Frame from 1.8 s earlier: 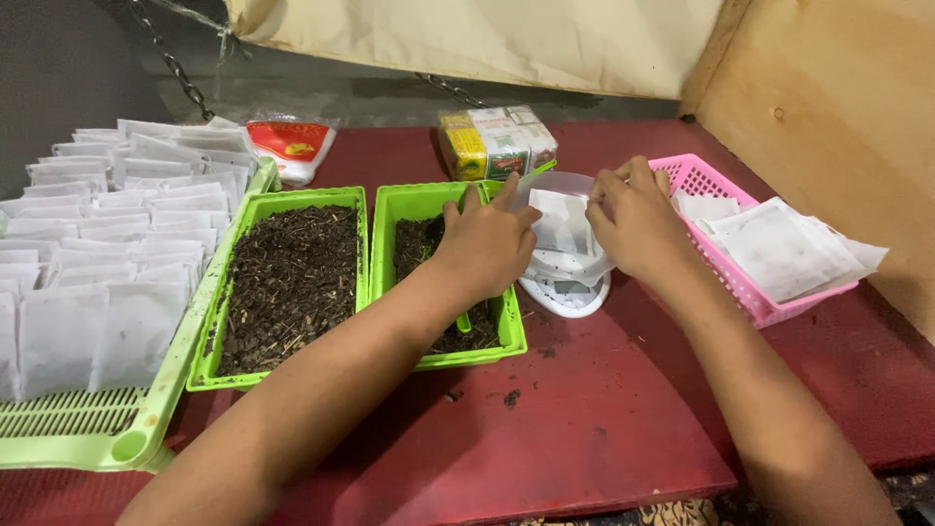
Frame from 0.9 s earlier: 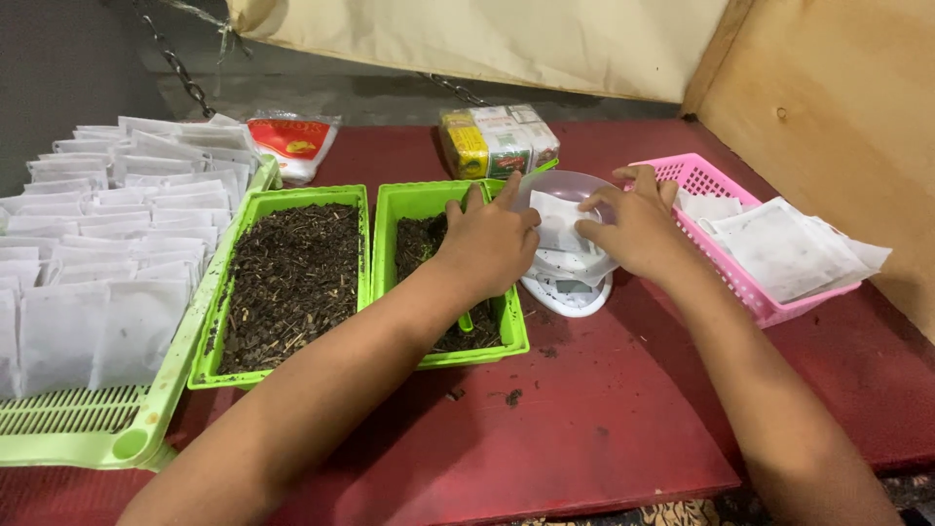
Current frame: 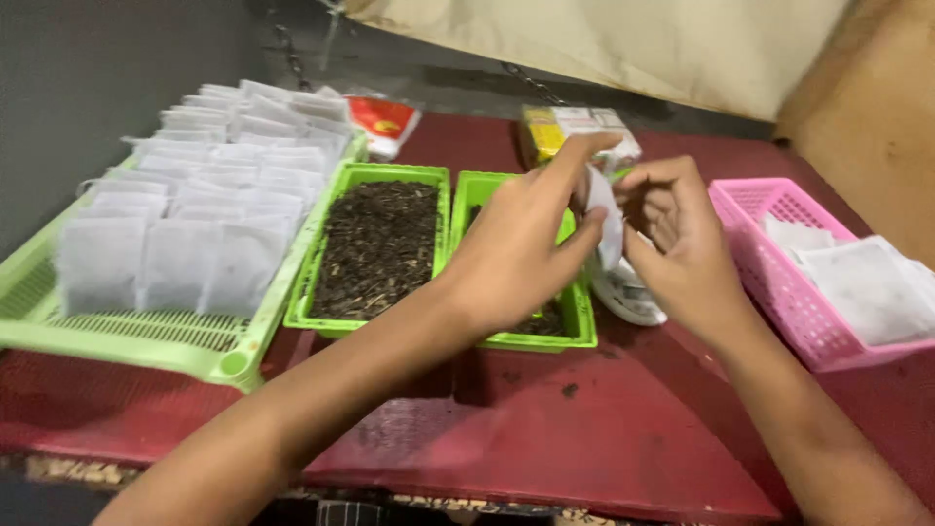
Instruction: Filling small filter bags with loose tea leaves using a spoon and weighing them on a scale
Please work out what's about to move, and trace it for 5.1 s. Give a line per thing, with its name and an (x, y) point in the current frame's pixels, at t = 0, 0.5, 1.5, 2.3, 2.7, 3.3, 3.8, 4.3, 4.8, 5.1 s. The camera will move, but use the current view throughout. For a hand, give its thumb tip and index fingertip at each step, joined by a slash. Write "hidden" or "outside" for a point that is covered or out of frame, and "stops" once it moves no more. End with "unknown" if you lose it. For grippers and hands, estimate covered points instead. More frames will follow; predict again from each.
white filter bag with tea: (603, 216) (312, 220) (238, 274) (229, 282) stops
white drawstring filter bag: hidden hidden hidden (865, 285) (878, 282) (837, 268) (867, 235) (856, 234) (806, 184) (614, 217)
pink plastic basket: (818, 278) (818, 278) (818, 278) (818, 278) (808, 268) (784, 266) (790, 268) (787, 269) (771, 262) (771, 262)
left hand: (598, 218)/(620, 145) (308, 240)/(312, 203) (200, 285)/(197, 248) (806, 250)/(800, 240) (839, 290)/(815, 255) (751, 265)/(775, 240) (811, 272)/(787, 237) (788, 229)/(775, 217) (724, 187)/(708, 170) (586, 199)/(571, 198)
right hand: (612, 221)/(631, 188) (343, 223)/(327, 216) (372, 235)/(355, 211) (871, 242)/(904, 224) (877, 252)/(906, 272) (842, 244)/(850, 252) (891, 192)/(904, 196) (881, 196)/(876, 195) (822, 153)/(815, 164) (646, 228)/(648, 213)

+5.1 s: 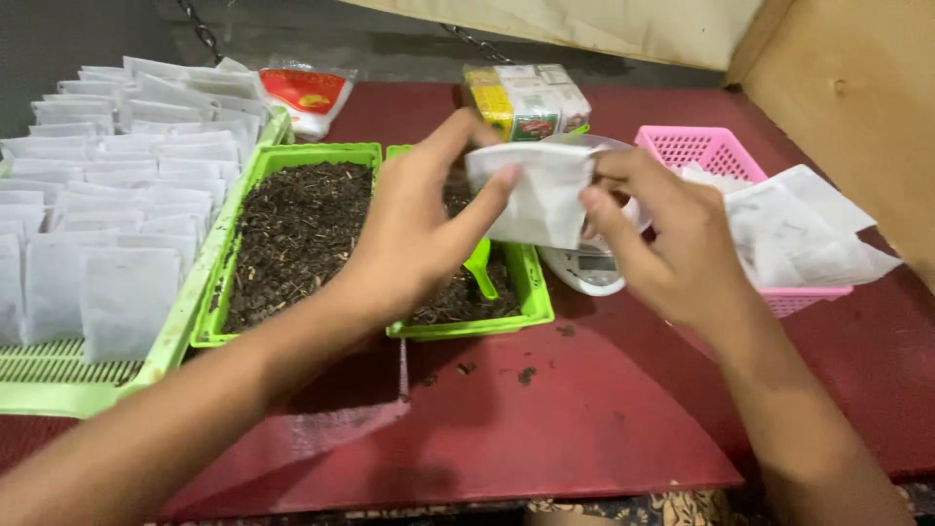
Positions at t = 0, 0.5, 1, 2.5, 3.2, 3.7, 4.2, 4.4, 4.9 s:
white drawstring filter bag: (532, 193) (412, 228) (409, 230) (415, 242) (421, 265) (428, 244) (435, 244) (435, 250) (414, 254)
left hand: (515, 171)/(499, 170) (411, 213)/(393, 210) (411, 207)/(414, 203) (443, 250)/(443, 235) (448, 245)/(469, 209) (491, 312)/(478, 181) (458, 284)/(457, 216) (465, 289)/(467, 208) (457, 255)/(448, 237)
right hand: (589, 198)/(591, 180) (568, 232)/(590, 208) (581, 253)/(598, 239) (522, 253)/(488, 242) (485, 272)/(463, 264) (499, 264)/(492, 247) (500, 259)/(493, 239) (498, 261)/(474, 257) (494, 271)/(498, 263)

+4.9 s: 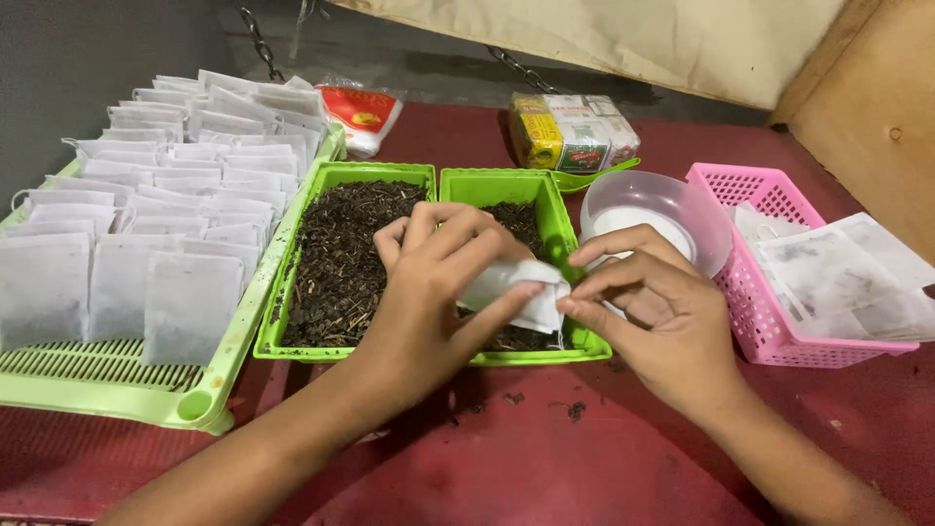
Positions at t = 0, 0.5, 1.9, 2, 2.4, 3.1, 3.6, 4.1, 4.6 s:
white drawstring filter bag: (520, 292) (527, 298) (526, 304) (535, 304) (536, 296) (537, 301) (530, 291) (532, 295) (492, 248)
left hand: (541, 290)/(528, 270) (527, 279)/(547, 273) (567, 333)/(553, 272) (577, 373)/(579, 251) (484, 299)/(548, 241) (540, 351)/(579, 250) (546, 337)/(554, 241) (553, 321)/(549, 264) (500, 260)/(512, 202)
right hand: (566, 305)/(572, 298) (564, 300)/(551, 285) (564, 306)/(560, 308) (567, 304)/(565, 303) (579, 311)/(561, 313) (559, 329)/(551, 290) (563, 308)/(559, 294) (563, 299)/(562, 295) (530, 341)/(530, 306)

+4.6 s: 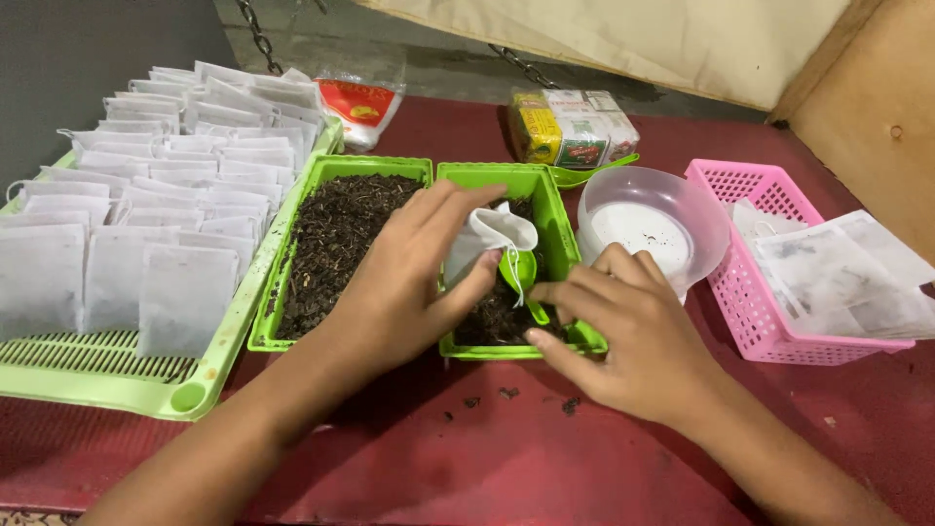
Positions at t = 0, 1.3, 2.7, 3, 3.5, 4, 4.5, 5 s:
white drawstring filter bag: (488, 243) (461, 242) (471, 254) (475, 255) (481, 246) (497, 267) (482, 245) (497, 253)
green plastic spoon: (523, 282) (546, 210) (521, 275) (525, 279) (588, 234) (605, 221) stops
left hand: (496, 255)/(508, 196) (474, 228)/(484, 192) (477, 246)/(492, 208) (482, 251)/(494, 208) (494, 255)/(502, 210) (511, 290)/(522, 242) (496, 259)/(509, 199) (502, 279)/(514, 200)
right hand: (526, 336)/(527, 301) (567, 237)/(563, 220) (558, 235)/(543, 230) (555, 235)/(548, 227) (646, 160)/(646, 158) (678, 145)/(678, 144) (662, 150)/(660, 146) (682, 141)/(680, 141)

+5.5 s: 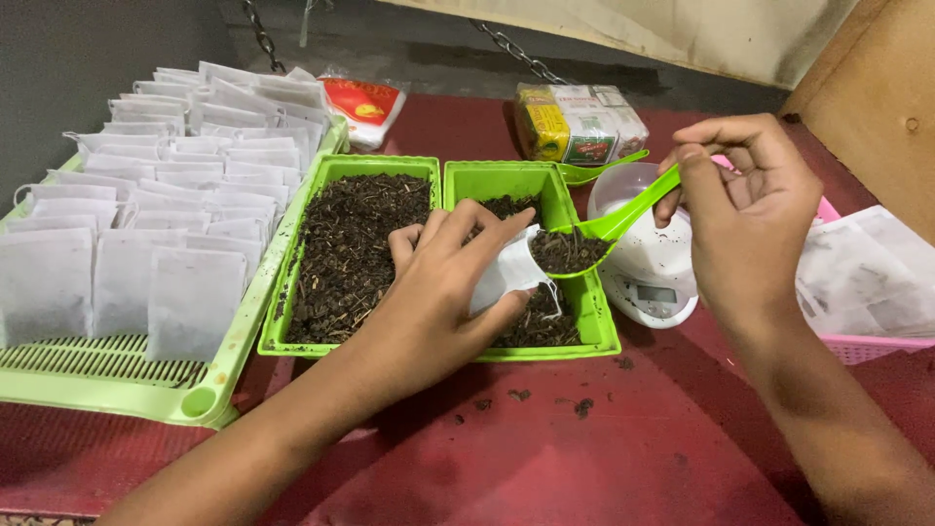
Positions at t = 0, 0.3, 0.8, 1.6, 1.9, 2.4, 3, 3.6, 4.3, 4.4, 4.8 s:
white drawstring filter bag: (507, 270) (494, 247) (475, 234) (472, 237) (470, 232) (470, 216) (493, 251) (508, 276) (499, 278) stops
green plastic spoon: (608, 228) (616, 206) (572, 194) (530, 259) (530, 284) (548, 263) (583, 274) (573, 271) (550, 291) (550, 294) (553, 313)
left hand: (524, 295)/(537, 221) (506, 275)/(516, 206) (477, 260)/(491, 184) (475, 261)/(489, 192) (472, 257)/(487, 190) (480, 237)/(474, 180) (496, 278)/(507, 196) (508, 316)/(524, 238) (514, 304)/(523, 247) (514, 314)/(522, 250) (527, 306)/(538, 274)
right hand: (684, 143)/(686, 141) (711, 133)/(707, 130) (654, 154)/(650, 154) (580, 220)/(564, 221) (569, 228)/(556, 225) (609, 203)/(597, 192) (678, 217)/(672, 216) (665, 218)/(658, 214) (588, 299)/(609, 289) (586, 313)/(605, 307) (597, 354)/(596, 346)

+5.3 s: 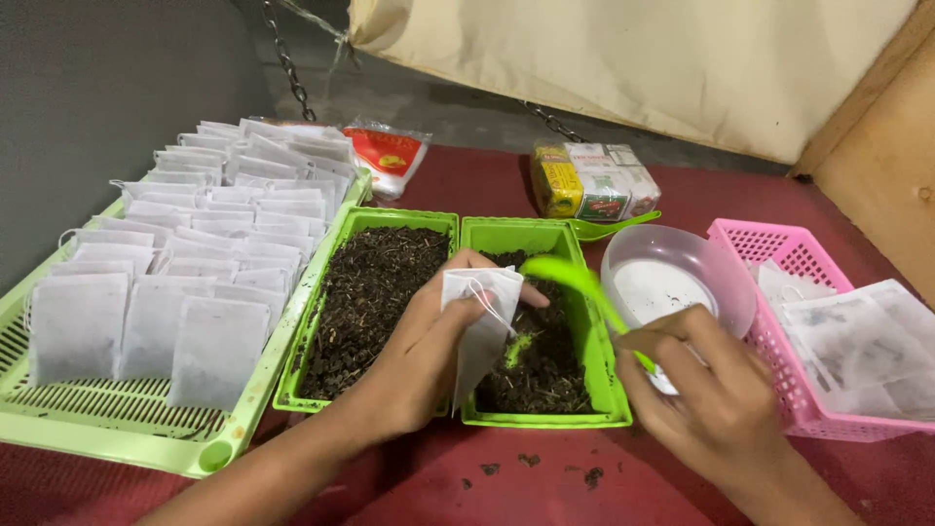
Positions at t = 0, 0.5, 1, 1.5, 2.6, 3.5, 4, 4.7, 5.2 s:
white drawstring filter bag: (481, 321) (535, 352) (567, 339) (565, 359) (686, 288) (678, 290) stops
green plastic spoon: (584, 285) (606, 348) (531, 342) (531, 342) (531, 342) hidden hidden hidden hidden
left hand: (492, 291)/(521, 299) (536, 335)/(556, 303) (561, 388)/(558, 291) (572, 387)/(575, 361) (667, 276)/(676, 222) (659, 285)/(654, 252) (655, 283)/(649, 255) stops
right hand: (629, 332)/(628, 350) (604, 363)/(604, 355) (587, 373)/(609, 376) (605, 364)/(620, 373) (719, 293)/(732, 249) (717, 303)/(716, 300) (714, 302)/(715, 287) (716, 305)/(718, 272) (718, 303)/(718, 274)

